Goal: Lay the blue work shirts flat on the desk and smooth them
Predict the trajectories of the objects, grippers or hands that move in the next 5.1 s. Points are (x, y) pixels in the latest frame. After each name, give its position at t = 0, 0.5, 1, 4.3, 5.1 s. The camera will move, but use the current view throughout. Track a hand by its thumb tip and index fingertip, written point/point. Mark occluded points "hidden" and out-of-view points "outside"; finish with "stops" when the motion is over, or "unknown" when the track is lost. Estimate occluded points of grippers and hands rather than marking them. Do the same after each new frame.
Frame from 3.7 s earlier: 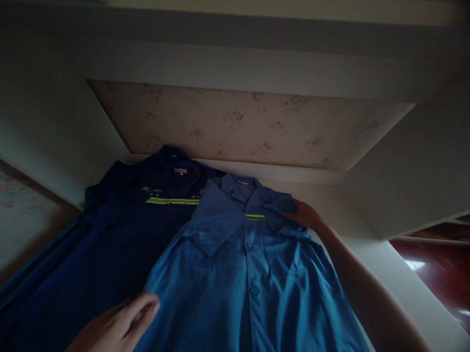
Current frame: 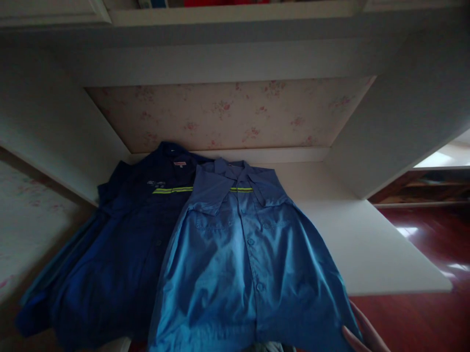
light blue work shirt: hidden hidden (278, 265) (325, 186) (325, 186)
navy work shirt with yellow stripe: (136, 249) (136, 249) (136, 249) hidden (248, 236)

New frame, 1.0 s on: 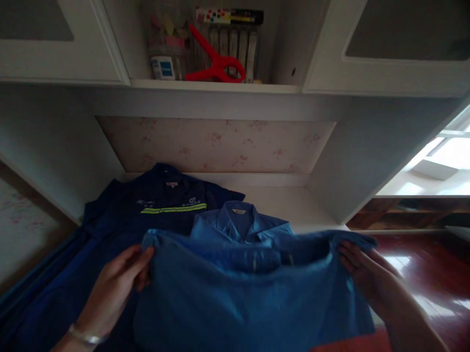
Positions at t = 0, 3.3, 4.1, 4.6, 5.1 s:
light blue work shirt: (250, 284) (302, 209) stops
navy work shirt with yellow stripe: (143, 240) hidden (234, 260) (234, 265) (232, 259)
left hand: (151, 247)/(146, 262) (215, 240)/(216, 232) (143, 226)/(143, 228) unknown

